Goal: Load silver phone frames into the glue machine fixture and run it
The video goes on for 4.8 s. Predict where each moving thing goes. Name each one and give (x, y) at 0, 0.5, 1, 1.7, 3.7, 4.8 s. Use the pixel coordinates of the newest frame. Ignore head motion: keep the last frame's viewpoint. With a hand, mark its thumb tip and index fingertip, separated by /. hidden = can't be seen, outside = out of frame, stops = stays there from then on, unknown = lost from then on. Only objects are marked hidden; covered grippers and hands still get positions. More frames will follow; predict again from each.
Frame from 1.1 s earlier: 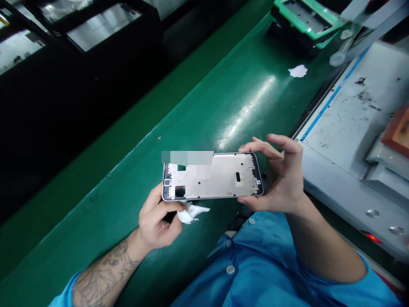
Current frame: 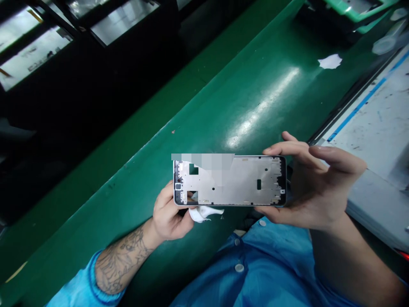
silver phone frame: (229, 180) (236, 180) (239, 181) (236, 182) (192, 71) (192, 71)
silver phone frame: hidden hidden hidden hidden (76, 161) outside
white wiping cloth: (204, 213) (205, 213) (204, 212) (204, 211) hidden (268, 206)
right hand: (252, 205)/(311, 154) (250, 204)/(308, 149) (254, 203)/(334, 183) (252, 202)/(346, 170) (95, 174)/(65, 149) outside

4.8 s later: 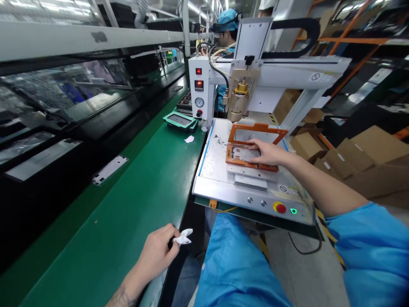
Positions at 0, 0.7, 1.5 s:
white wiping cloth: (183, 237) (175, 255) hidden
orange hinged fixture lid: (258, 136) (251, 151) (250, 153)
left hand: (174, 239)/(177, 243) (166, 255)/(168, 260) unknown
right hand: (249, 161)/(247, 143) (260, 157)/(258, 157) (296, 209)/(305, 207)

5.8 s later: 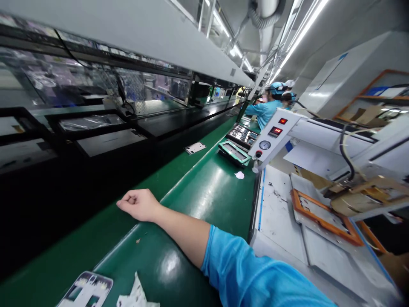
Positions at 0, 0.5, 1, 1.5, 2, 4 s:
silver phone frame: (86, 293) outside outside (189, 242) (220, 243) (215, 238)
right hand: (114, 207)/(122, 209) (159, 230)/(166, 229) (174, 262)/(173, 264) (222, 292)/(215, 264) (219, 277)/(222, 231) unknown

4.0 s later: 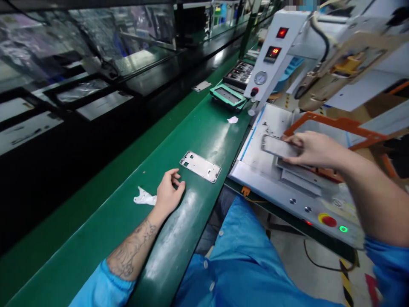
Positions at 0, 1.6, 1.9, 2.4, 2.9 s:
silver phone frame: (200, 166) (310, 153) (316, 153) stops
orange hinged fixture lid: (332, 133) (332, 133) (330, 131) (315, 151) (315, 151)
left hand: (183, 182)/(177, 171) (188, 186)/(179, 175) (185, 188)/(177, 176) (185, 189)/(175, 176) (189, 191)/(189, 180)

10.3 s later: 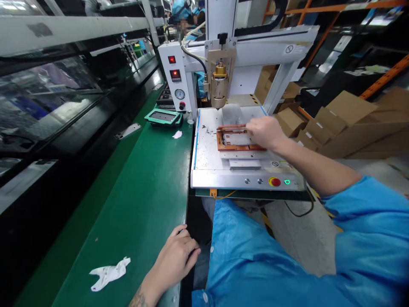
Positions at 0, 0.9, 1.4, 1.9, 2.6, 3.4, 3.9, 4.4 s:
silver phone frame: (240, 139) (234, 136) (142, 216) (137, 218) (135, 208) (98, 185) stops
silver phone frame: hidden hidden outside outside outside outside (225, 141) (237, 139)
orange hinged fixture lid: (240, 130) (242, 117) stops
left hand: (198, 247)/(198, 255) (200, 249)/(198, 254) (204, 259)/(200, 259) stops
right hand: (249, 130)/(249, 135) (238, 145)/(243, 133) (152, 221)/(141, 206) (153, 211)/(138, 203) (145, 207)/(130, 190) outside (234, 147)/(231, 135) (240, 146)/(238, 132)

